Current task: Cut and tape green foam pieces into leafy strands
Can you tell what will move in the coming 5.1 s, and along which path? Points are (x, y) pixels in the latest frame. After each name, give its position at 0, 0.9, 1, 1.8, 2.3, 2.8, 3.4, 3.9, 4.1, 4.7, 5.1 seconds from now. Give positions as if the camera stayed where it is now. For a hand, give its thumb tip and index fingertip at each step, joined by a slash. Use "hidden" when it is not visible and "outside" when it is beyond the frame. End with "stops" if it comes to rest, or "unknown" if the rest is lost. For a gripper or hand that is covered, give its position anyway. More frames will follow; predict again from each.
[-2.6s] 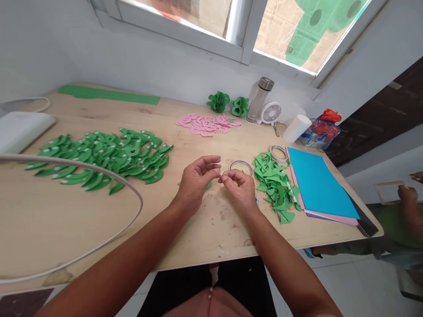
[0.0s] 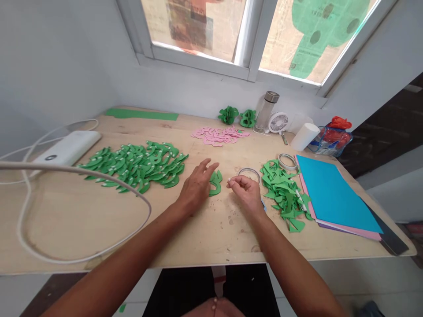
curved green foam piece: (216, 184) (221, 184) (221, 184) (225, 184) (222, 187) (218, 190) (216, 194) (220, 187) (220, 189) (220, 183) (221, 183)
small white tape piece: (229, 180) (234, 176) (235, 175) (238, 174) (241, 173) (238, 174) (232, 180) (235, 177) (233, 178) (229, 178) (229, 180)
left hand: (206, 185)/(219, 165) (213, 185)/(225, 169) (215, 186)/(229, 172) (216, 187)/(229, 174) (219, 176)/(208, 150) (224, 181)/(224, 160) (221, 191)/(226, 160) (222, 186)/(222, 157) (223, 186)/(222, 158) (219, 184)/(219, 158) (218, 184)/(220, 158)
right hand: (230, 182)/(227, 185) (233, 178)/(229, 169) (235, 177)/(231, 169) (239, 174)/(233, 167) (242, 175)/(235, 167) (239, 177)/(231, 168) (232, 184)/(222, 174) (234, 181)/(227, 171) (233, 182)/(226, 170) (232, 180)/(228, 179) (232, 184)/(229, 185)

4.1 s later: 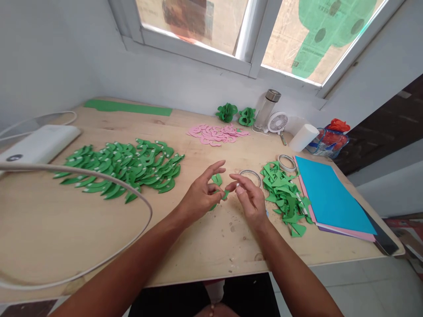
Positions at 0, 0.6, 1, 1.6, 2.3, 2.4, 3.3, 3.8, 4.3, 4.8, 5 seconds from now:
small white tape piece: (238, 185) (233, 184) (232, 185) (228, 188) hidden hidden hidden hidden hidden hidden hidden
right hand: (238, 189)/(230, 176) (236, 186)/(232, 184) (235, 189)/(232, 191) (231, 190)/(227, 192) (231, 191)/(227, 193) (230, 191)/(226, 194) (229, 191)/(227, 196) (229, 190)/(228, 197) (230, 190)/(227, 196) (228, 189)/(227, 194) (228, 190)/(227, 193)

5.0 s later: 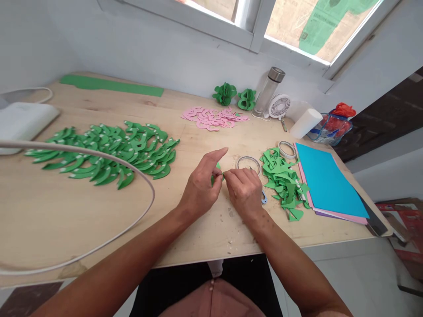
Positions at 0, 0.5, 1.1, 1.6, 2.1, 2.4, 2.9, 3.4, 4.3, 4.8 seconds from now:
curved green foam piece: (223, 177) (223, 177) (221, 173) (224, 174) (225, 175) (224, 176) (223, 184) (224, 185) (225, 187) (225, 183)
left hand: (218, 176)/(229, 151) (217, 176)/(228, 151) (218, 173)/(224, 148) (221, 174)/(223, 147) (226, 175)/(221, 145) (228, 175)/(220, 143) (228, 177)/(224, 144) (229, 180)/(227, 146) (230, 184)/(229, 149) (231, 182)/(226, 148)
right hand: (227, 176)/(225, 179) (226, 176)/(224, 177) (229, 177)/(222, 171) (230, 172)/(226, 172) (232, 171)/(232, 176) (231, 173)/(231, 177) (241, 167)/(236, 170) (241, 167)/(238, 165) (238, 168)/(240, 171) (238, 167)/(239, 172)

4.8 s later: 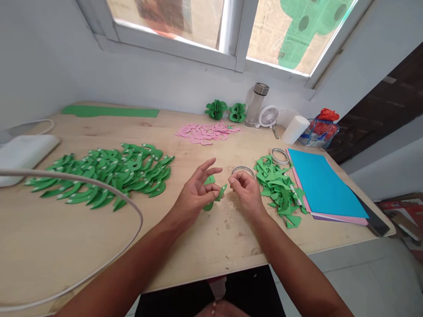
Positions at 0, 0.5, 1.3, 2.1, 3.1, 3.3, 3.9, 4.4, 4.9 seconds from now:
curved green foam piece: (217, 195) (207, 188) (213, 186) (213, 183) (216, 185) (216, 185) (213, 184) (212, 182) (218, 182)
small white tape piece: (223, 188) (207, 171) (216, 167) (212, 166) (211, 167) (210, 168) (209, 169) (208, 166) (216, 167)
left hand: (222, 193)/(216, 161) (209, 179)/(196, 158) (215, 182)/(207, 164) (216, 181)/(209, 169) (219, 184)/(211, 169) (219, 186)/(210, 168) (217, 186)/(207, 164) stops
right hand: (229, 178)/(231, 182) (217, 191)/(220, 192) (215, 192)/(217, 194) (219, 187)/(220, 190) (221, 185)/(223, 188) (221, 186)/(222, 188) (221, 185)/(219, 188) (225, 184)/(220, 185) (224, 185)/(223, 189)

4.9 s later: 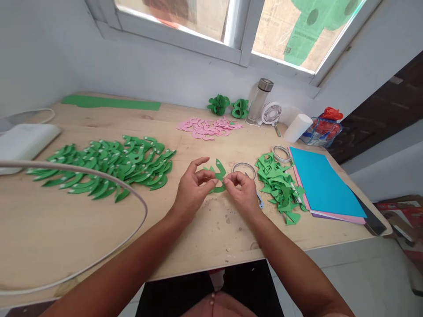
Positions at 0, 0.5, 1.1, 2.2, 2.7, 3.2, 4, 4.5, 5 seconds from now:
curved green foam piece: (220, 177) (218, 178) (214, 181) (213, 184) (212, 186) (208, 185) (213, 175) (224, 167) (225, 166)
small white tape piece: (218, 162) (215, 162) hidden hidden hidden hidden (208, 157) (219, 149) (223, 149)
left hand: (220, 180)/(209, 160) (221, 176)/(219, 161) (219, 178)/(219, 166) (210, 177)/(210, 162) (207, 175)/(207, 161) (206, 172)/(201, 157) (212, 171)/(206, 158) (224, 181)/(214, 165) (221, 181)/(211, 162)
right hand: (225, 180)/(225, 184) (224, 181)/(222, 186) (217, 186)/(214, 192) (228, 179)/(223, 180) (228, 181)/(225, 184) (214, 193)/(215, 194) (221, 183)/(222, 186) (228, 177)/(229, 179) (223, 181)/(225, 183)

